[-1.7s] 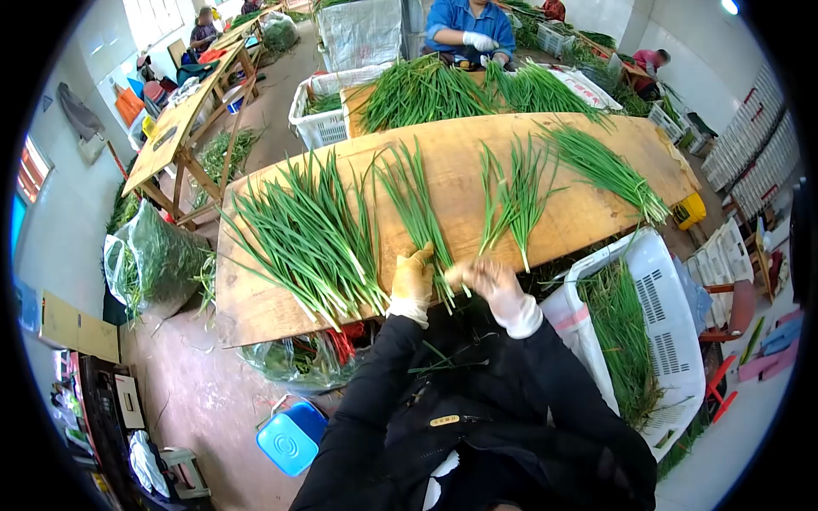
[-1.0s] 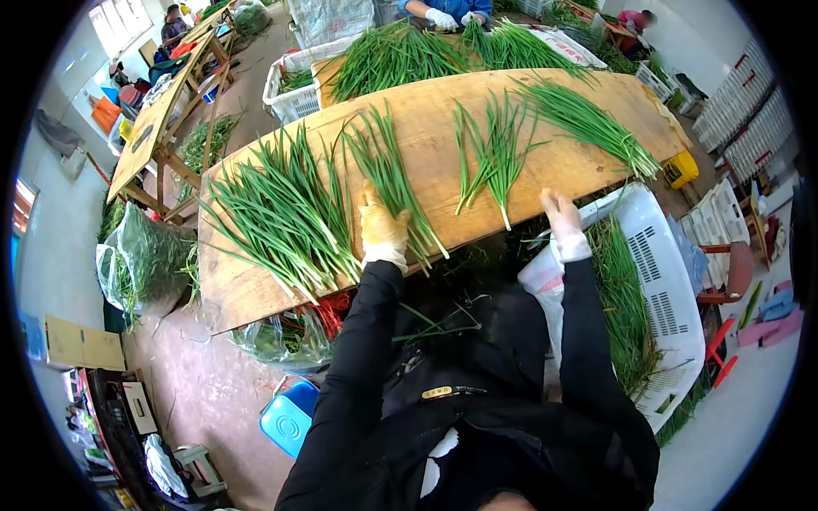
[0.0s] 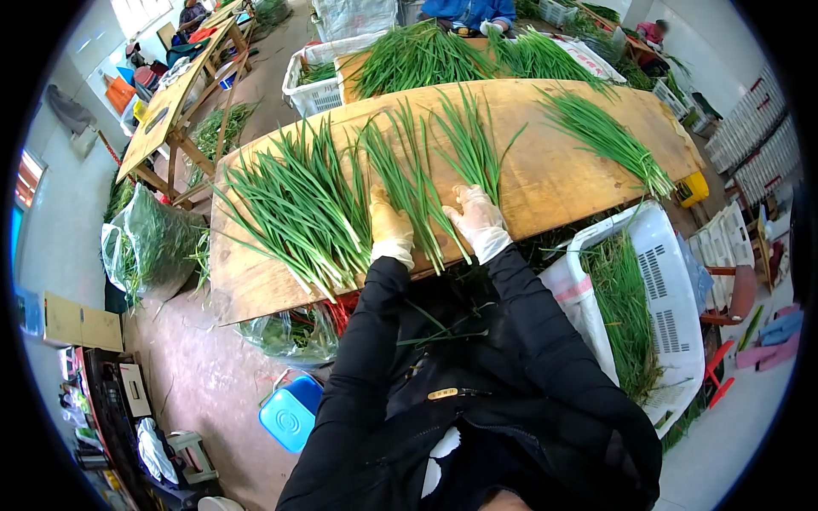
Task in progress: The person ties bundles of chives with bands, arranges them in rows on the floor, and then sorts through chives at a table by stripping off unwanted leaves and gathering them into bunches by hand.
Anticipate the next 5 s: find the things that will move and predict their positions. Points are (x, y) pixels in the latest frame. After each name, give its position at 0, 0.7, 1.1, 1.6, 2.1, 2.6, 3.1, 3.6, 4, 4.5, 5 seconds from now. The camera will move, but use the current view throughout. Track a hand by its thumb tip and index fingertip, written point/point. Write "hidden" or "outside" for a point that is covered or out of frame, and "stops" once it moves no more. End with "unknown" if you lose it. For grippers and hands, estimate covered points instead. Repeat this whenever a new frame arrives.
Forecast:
large bunch of trimmed chives: (302, 215) (302, 215) (326, 197) (425, 157) (489, 153) stops
small bunch of thin chives: (477, 156) (477, 159) (428, 150) hidden hidden hidden hidden hidden hidden hidden hidden
bunch of untrimmed chives: hidden hidden hidden hidden hidden (606, 335) (590, 325) (592, 324) (613, 317) (635, 324) (650, 337)
left hand: (403, 207)/(380, 185) (362, 232)/(336, 200) (341, 217)/(299, 204) (451, 173)/(424, 151) (491, 181)/(467, 154) (604, 305)/(616, 291) (592, 302)/(591, 301) (581, 304)/(585, 300) (596, 301)/(597, 298) (620, 305)/(627, 295) (613, 287)/(613, 284)
right hand: (446, 209)/(455, 191) (521, 179)/(527, 171) (402, 196)/(426, 171) (459, 168)/(448, 162) (541, 184)/(555, 170) (614, 320)/(622, 309) (575, 276)/(585, 266) (570, 291)/(581, 278) (614, 298)/(620, 289) (626, 320)/(642, 290) (652, 323)/(662, 305)

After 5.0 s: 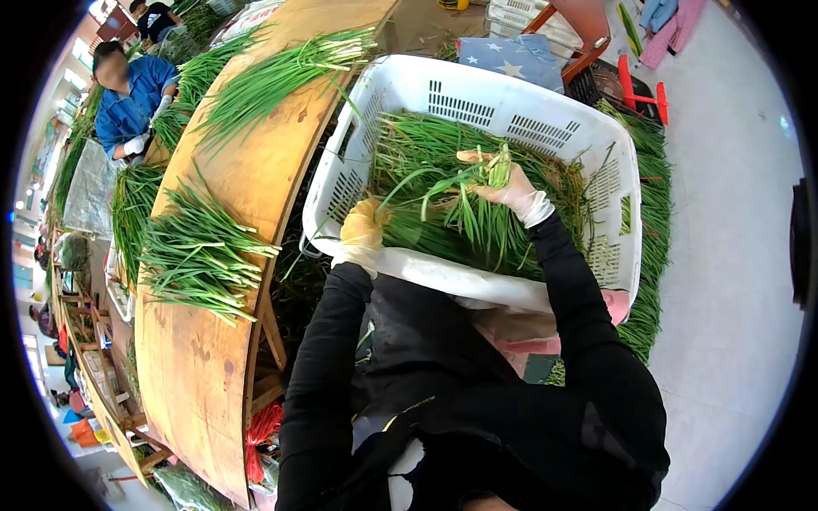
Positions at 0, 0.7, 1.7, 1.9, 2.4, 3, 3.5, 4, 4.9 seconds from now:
bunch of untrimmed chives: (488, 204) (485, 211) (458, 217) (195, 321) (159, 412) (182, 411) (184, 404) (195, 409) (126, 458)
left hand: (390, 209)/(388, 204) (436, 216)/(428, 203) (333, 188)/(489, 184) (160, 310)/(238, 293) (178, 421)/(167, 412) (206, 433)/(194, 429) (163, 435)/(173, 424) (159, 402)/(163, 392) (104, 452)/(84, 429)
right hand: (472, 192)/(465, 158) (460, 212)/(459, 187) (314, 249)/(261, 185) (215, 451)/(187, 464) (216, 423)/(200, 437) (218, 434)/(220, 413) (159, 332)/(175, 336) (175, 421)/(184, 401) (118, 464)/(113, 458)

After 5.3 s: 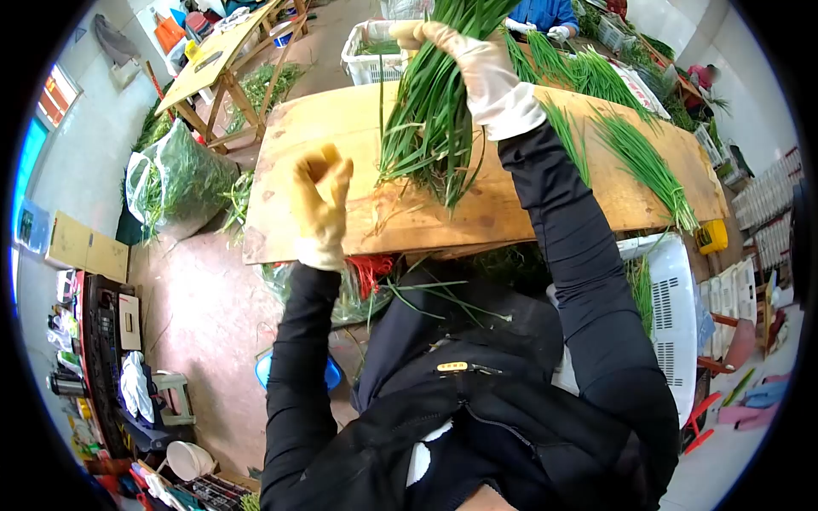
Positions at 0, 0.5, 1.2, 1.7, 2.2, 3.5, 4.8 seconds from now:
bunch of untrimmed chives: (441, 89) (552, 182) (610, 334) (629, 362) (633, 331) (622, 312) (601, 273)
left hand: (351, 168)/(335, 159) (509, 265)/(496, 207) (522, 278)/(533, 288) (477, 274)/(487, 285) (473, 319)/(469, 303) (506, 273)/(524, 246) (535, 305)/(545, 292)
right hand: (410, 40)/(402, 49) (613, 129)/(599, 147) (698, 321)/(685, 333) (718, 381)/(709, 372) (721, 306)/(708, 324) (706, 275)/(696, 295) (687, 231)/(678, 233)

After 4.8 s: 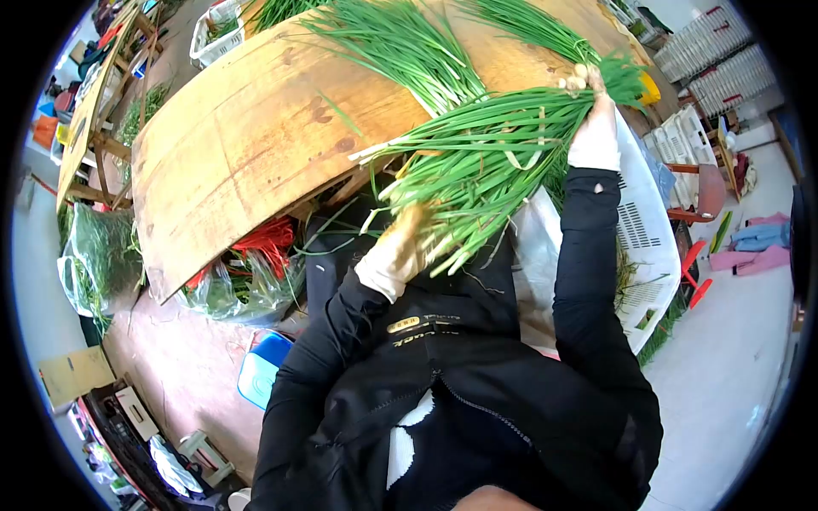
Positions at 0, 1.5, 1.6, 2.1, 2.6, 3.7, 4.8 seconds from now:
bunch of untrimmed chives: (505, 151) (297, 165) (282, 186) (296, 197) (264, 158) (263, 224) (262, 252)
left hand: (424, 218)/(439, 197) (233, 130)/(245, 101) (169, 156)/(177, 137) (193, 198)/(196, 180) (182, 197)/(185, 184) (161, 204)/(165, 218) (165, 207)/(171, 222)
right hand: (600, 69)/(588, 74) (420, 147)/(416, 56) (430, 169)/(403, 114) (420, 151)/(402, 132) (429, 250)/(411, 253) (374, 261)/(340, 221) (389, 264)/(382, 266)

